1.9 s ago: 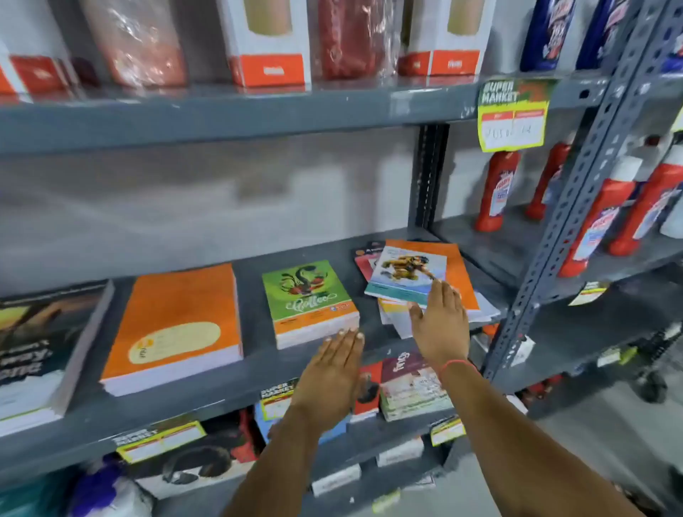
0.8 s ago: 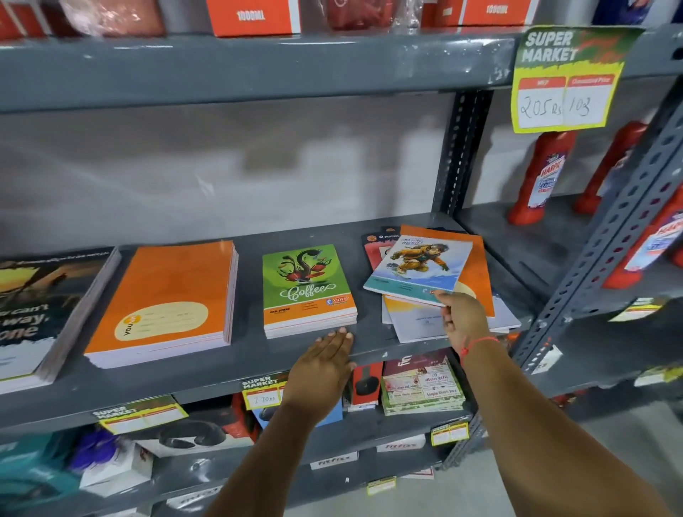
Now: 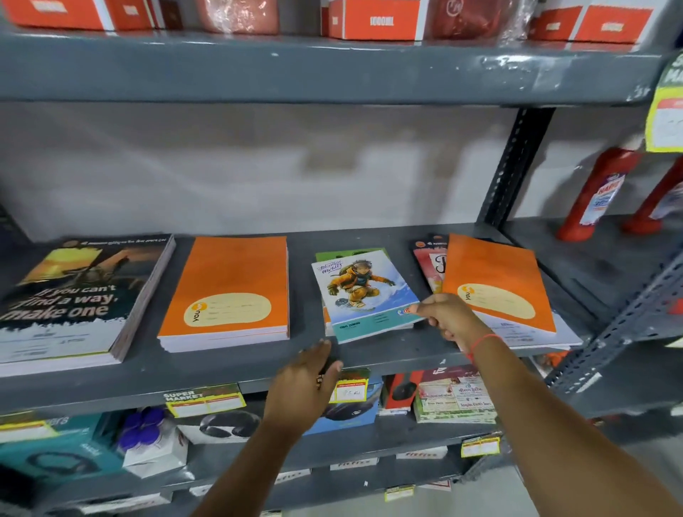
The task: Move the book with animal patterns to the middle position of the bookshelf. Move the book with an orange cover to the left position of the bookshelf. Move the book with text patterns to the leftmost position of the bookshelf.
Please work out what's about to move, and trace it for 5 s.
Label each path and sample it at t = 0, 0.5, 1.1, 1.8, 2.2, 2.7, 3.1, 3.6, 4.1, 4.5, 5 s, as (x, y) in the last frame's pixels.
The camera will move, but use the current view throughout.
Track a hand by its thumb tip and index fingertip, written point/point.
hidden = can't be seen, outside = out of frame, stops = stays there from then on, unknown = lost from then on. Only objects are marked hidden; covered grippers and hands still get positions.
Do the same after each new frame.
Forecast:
orange notebook: (494, 281) (494, 281) (491, 279) (477, 286) (455, 259) (249, 270) (231, 289) stops
"Present is a gift, open it" notebook: (512, 328) (512, 328) (512, 328) (512, 328) (512, 328) (512, 328) (512, 328) (512, 328) (503, 289) (500, 290) (496, 276)
left hand: (339, 356)/(329, 340) (349, 338)/(323, 301) (423, 365)/(425, 355) (458, 292)/(443, 286) (434, 271)/(422, 268) (188, 314)/(176, 302) (171, 324)/(171, 327) (208, 290)/(203, 276) (478, 330)/(459, 329) (464, 330)/(445, 324) (472, 306)/(460, 293)
right hand: (411, 308)/(417, 316) (404, 305)/(414, 295) (500, 299)/(510, 304) (538, 318)/(536, 318) (503, 290)/(504, 282) (288, 295)/(299, 291) (266, 312)/(272, 312) (315, 284)/(314, 286) (538, 314)/(534, 310) (552, 317)/(560, 320) (559, 309)/(566, 306)

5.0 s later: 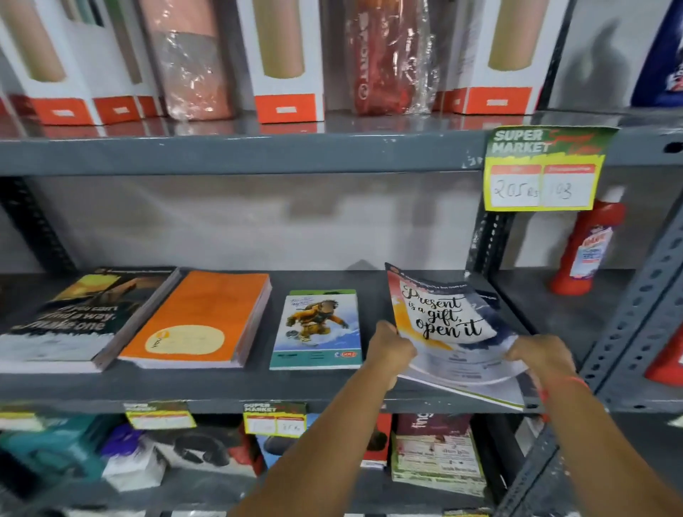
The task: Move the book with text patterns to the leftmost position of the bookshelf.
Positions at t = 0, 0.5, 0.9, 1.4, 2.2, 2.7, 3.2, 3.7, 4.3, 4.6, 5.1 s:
"Present is a gift, open it" notebook: (446, 323) (266, 276) (121, 299) (128, 321) (128, 298) (128, 298) (128, 298) (128, 298) (128, 298) (128, 298) hidden
"Present is a gift, open it" notebook: (480, 390) (480, 390) (480, 390) (480, 390) (480, 390) (455, 336) (465, 337) (422, 320) (74, 279) (16, 311) (41, 321)
left hand: (411, 350)/(401, 336) (176, 321)/(167, 316) outside outside (263, 331)/(270, 339) (423, 377)/(414, 366) (412, 353)/(410, 342) (374, 340)/(386, 330) (15, 318)/(31, 296) outside outside
right hand: (508, 363)/(522, 361) (285, 303)/(292, 307) (104, 323)/(102, 323) (74, 356)/(121, 336) (323, 322)/(339, 302) (520, 401)/(535, 399) (531, 405)/(539, 396) (489, 359)/(491, 355) (153, 298)/(144, 295) (72, 338)/(64, 337) (93, 355)/(120, 341)

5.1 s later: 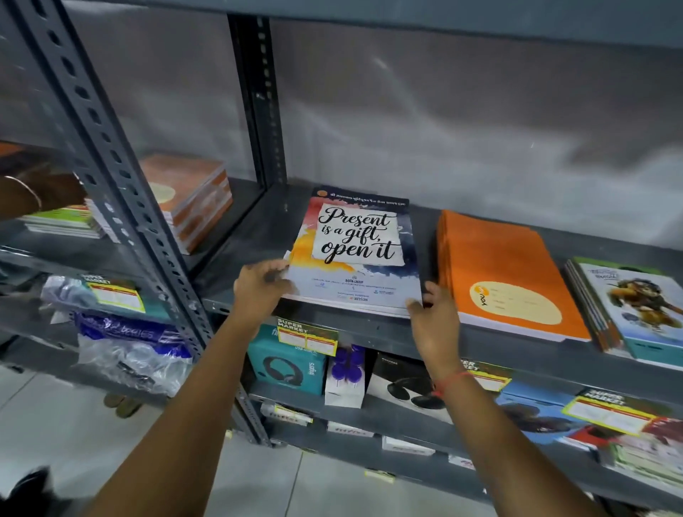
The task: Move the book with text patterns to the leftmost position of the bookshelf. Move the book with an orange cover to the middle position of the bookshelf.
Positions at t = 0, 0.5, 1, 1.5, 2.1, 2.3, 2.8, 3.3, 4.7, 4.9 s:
left hand: (300, 285)/(297, 268) (286, 274)/(272, 260) (289, 303)/(275, 265) (282, 294)/(276, 266) (283, 283)/(275, 257) (284, 280)/(277, 257) (284, 276)/(278, 254) (283, 274)/(277, 258) (331, 281)/(330, 260) (456, 300)/(440, 271)
right hand: (409, 296)/(419, 284) (404, 286)/(419, 275) (381, 321)/(407, 279) (383, 310)/(406, 279) (388, 306)/(407, 276) (389, 303)/(406, 277) (389, 297)/(407, 272) (391, 295)/(407, 273) (454, 303)/(460, 276) (597, 315)/(613, 293)

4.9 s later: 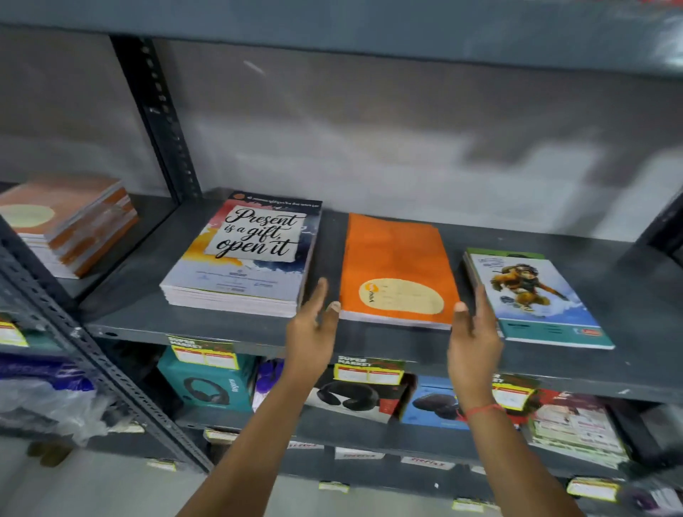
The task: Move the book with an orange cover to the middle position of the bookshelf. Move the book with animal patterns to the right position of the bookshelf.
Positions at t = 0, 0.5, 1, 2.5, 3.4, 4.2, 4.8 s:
small notebook with snowboarding cartoon cover: (530, 296) (530, 296) (530, 296) (530, 296) (512, 297) (509, 286) (510, 285)
left hand: (335, 300)/(323, 272) (349, 313)/(340, 289) (347, 305)/(340, 288) (361, 313)/(360, 293) (510, 339)/(492, 304) (501, 325)/(486, 307) (501, 325)/(487, 306)
right hand: (460, 301)/(477, 279) (446, 326)/(454, 295) (447, 320)/(452, 294) (499, 316)/(495, 292) (595, 347)/(600, 311) (595, 336)/(591, 315) (598, 333)/(593, 314)

